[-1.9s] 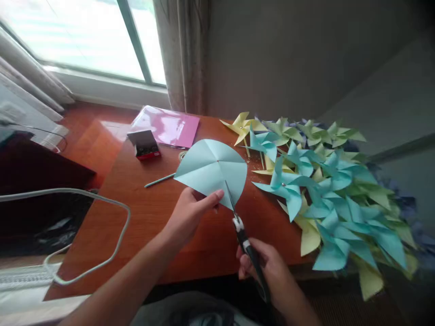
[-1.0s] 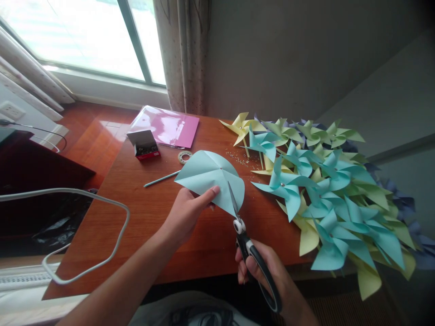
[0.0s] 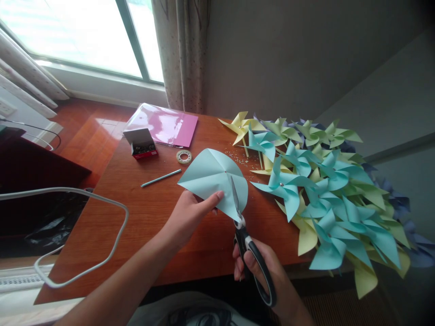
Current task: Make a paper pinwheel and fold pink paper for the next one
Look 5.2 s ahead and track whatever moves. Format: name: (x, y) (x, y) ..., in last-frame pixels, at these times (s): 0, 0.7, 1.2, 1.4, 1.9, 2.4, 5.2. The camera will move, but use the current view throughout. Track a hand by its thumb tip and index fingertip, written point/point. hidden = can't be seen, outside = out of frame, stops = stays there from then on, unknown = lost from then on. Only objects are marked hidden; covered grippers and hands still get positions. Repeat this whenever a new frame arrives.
light blue creased paper square: (217, 178) (217, 177) (216, 176) (216, 176) (216, 174) (217, 175) (230, 206)
black and white scissors: (242, 232) (241, 230) (241, 230) (241, 230) (239, 231) (240, 231) (289, 205)
left hand: (226, 192)/(220, 199) (226, 192)/(220, 198) (226, 192)/(219, 197) (225, 192)/(218, 198) (225, 192)/(218, 198) (226, 193)/(219, 199) (217, 199)/(219, 200)
right hand: (243, 249)/(235, 260) (241, 249)/(233, 261) (240, 249)/(235, 263) (238, 249)/(235, 264) (238, 251)/(233, 263) (239, 252)/(233, 263) (260, 222)/(263, 218)

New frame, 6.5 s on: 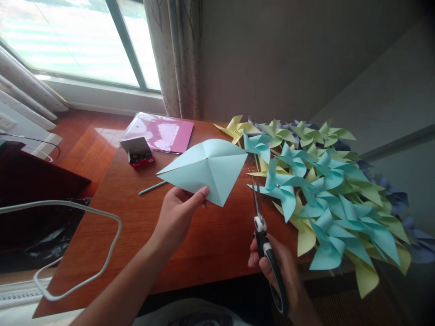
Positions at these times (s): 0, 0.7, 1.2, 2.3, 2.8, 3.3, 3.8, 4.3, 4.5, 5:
light blue creased paper square: (207, 168) (213, 173) (214, 174) (212, 175) (211, 174) (211, 175) (212, 175) (211, 178) (212, 180) (216, 181)
black and white scissors: (262, 232) (236, 239) (236, 237) (235, 236) (235, 235) (235, 236) (235, 237) (235, 237) (235, 238) (234, 233)
left hand: (209, 189)/(205, 194) (216, 193)/(210, 198) (217, 194)/(211, 200) (216, 194)/(212, 201) (217, 194)/(212, 201) (214, 192)/(211, 200) (216, 194)/(212, 200) (217, 194)/(213, 202) (218, 195)/(213, 201) (222, 198)/(216, 203)
right hand: (258, 255)/(251, 252) (233, 259)/(234, 263) (232, 258)/(232, 263) (230, 257)/(232, 264) (229, 255)/(231, 265) (230, 255)/(233, 267) (228, 257)/(233, 268) (231, 259)/(232, 269) (230, 259)/(232, 269) (231, 253)/(229, 262)

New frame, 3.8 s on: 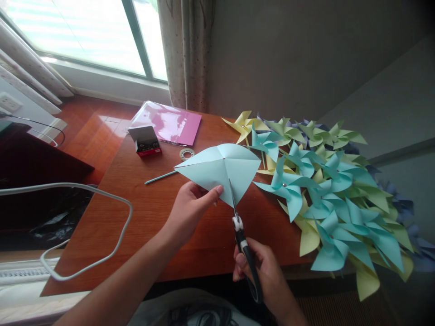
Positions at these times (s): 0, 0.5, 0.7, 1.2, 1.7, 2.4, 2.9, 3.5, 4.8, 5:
light blue creased paper square: (222, 168) (220, 171) (221, 173) (224, 175) (227, 176) (227, 173) (227, 171) (228, 174) stops
left hand: (225, 188)/(220, 194) (225, 188)/(220, 196) (226, 189)/(220, 195) (231, 193)/(223, 197) (233, 195)/(225, 202) (233, 194)/(226, 198) (232, 193)/(226, 196) (232, 194)/(227, 196) (234, 195)/(230, 195) (235, 197)/(231, 195)
right hand: (234, 251)/(236, 262) (237, 253)/(236, 263) (237, 254)/(236, 263) (238, 247)/(233, 256) (240, 246)/(234, 255) (236, 243)/(231, 253) stops

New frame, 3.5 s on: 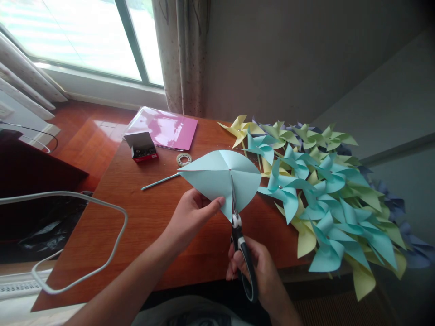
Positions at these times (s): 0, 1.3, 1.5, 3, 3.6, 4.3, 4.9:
light blue creased paper square: (224, 178) (224, 181) (224, 180) (230, 207) (231, 182) (212, 165) (212, 167)
black and white scissors: (238, 229) (239, 229) (238, 229) (296, 200) (287, 200) (257, 238) (237, 236)
left hand: (229, 198)/(224, 201) (230, 199)/(227, 200) (232, 202)/(227, 200) (210, 190)/(219, 194) (240, 211)/(235, 208) (217, 188)/(211, 192) (220, 191)/(214, 195)
right hand: (232, 249)/(231, 259) (233, 247)/(230, 257) (233, 247)/(231, 257) (268, 216)/(272, 210) (254, 203)/(259, 206) (255, 258)/(249, 260) (235, 259)/(234, 265)

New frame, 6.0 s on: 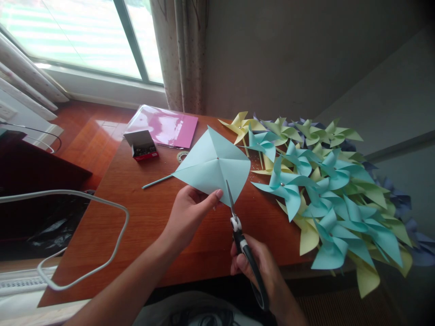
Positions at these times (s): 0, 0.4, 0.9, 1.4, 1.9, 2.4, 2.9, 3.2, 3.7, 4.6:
light blue creased paper square: (215, 166) (216, 165) (215, 165) (215, 166) (214, 167) (215, 173) (219, 174) stops
left hand: (224, 191)/(219, 195) (225, 192)/(219, 196) (225, 192)/(219, 196) (225, 191)/(218, 196) (225, 192)/(219, 196) (226, 193)/(221, 198) (231, 198)/(225, 200) (232, 201)/(229, 201) stops

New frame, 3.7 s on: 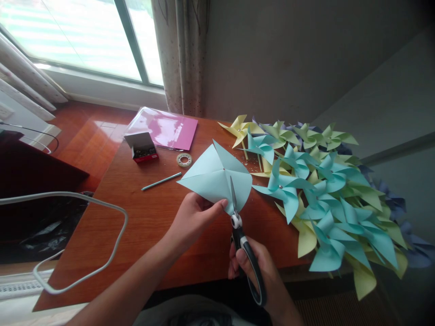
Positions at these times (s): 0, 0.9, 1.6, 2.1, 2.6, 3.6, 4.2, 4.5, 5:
light blue creased paper square: (219, 176) (219, 174) (222, 178) (223, 182) (223, 181) (222, 182) (221, 198) (230, 211) (237, 186)
black and white scissors: (239, 230) (238, 229) (238, 231) (240, 231) (240, 230) (238, 232) (280, 216) (289, 208) (290, 208)
left hand: (231, 202)/(227, 204) (232, 201)/(230, 204) (224, 194)/(218, 202) (227, 196)/(224, 200) (227, 196)/(224, 201) (225, 196)/(223, 198) (211, 196)/(214, 192) (219, 202)/(222, 202) (240, 211)/(236, 207)
right hand: (236, 248)/(230, 259) (233, 247)/(234, 259) (231, 250)/(234, 262) (234, 247)/(232, 258) (233, 246)/(233, 258) (233, 254)/(231, 260) (267, 234)/(259, 233) (262, 223)/(264, 218) (257, 209)/(262, 211)

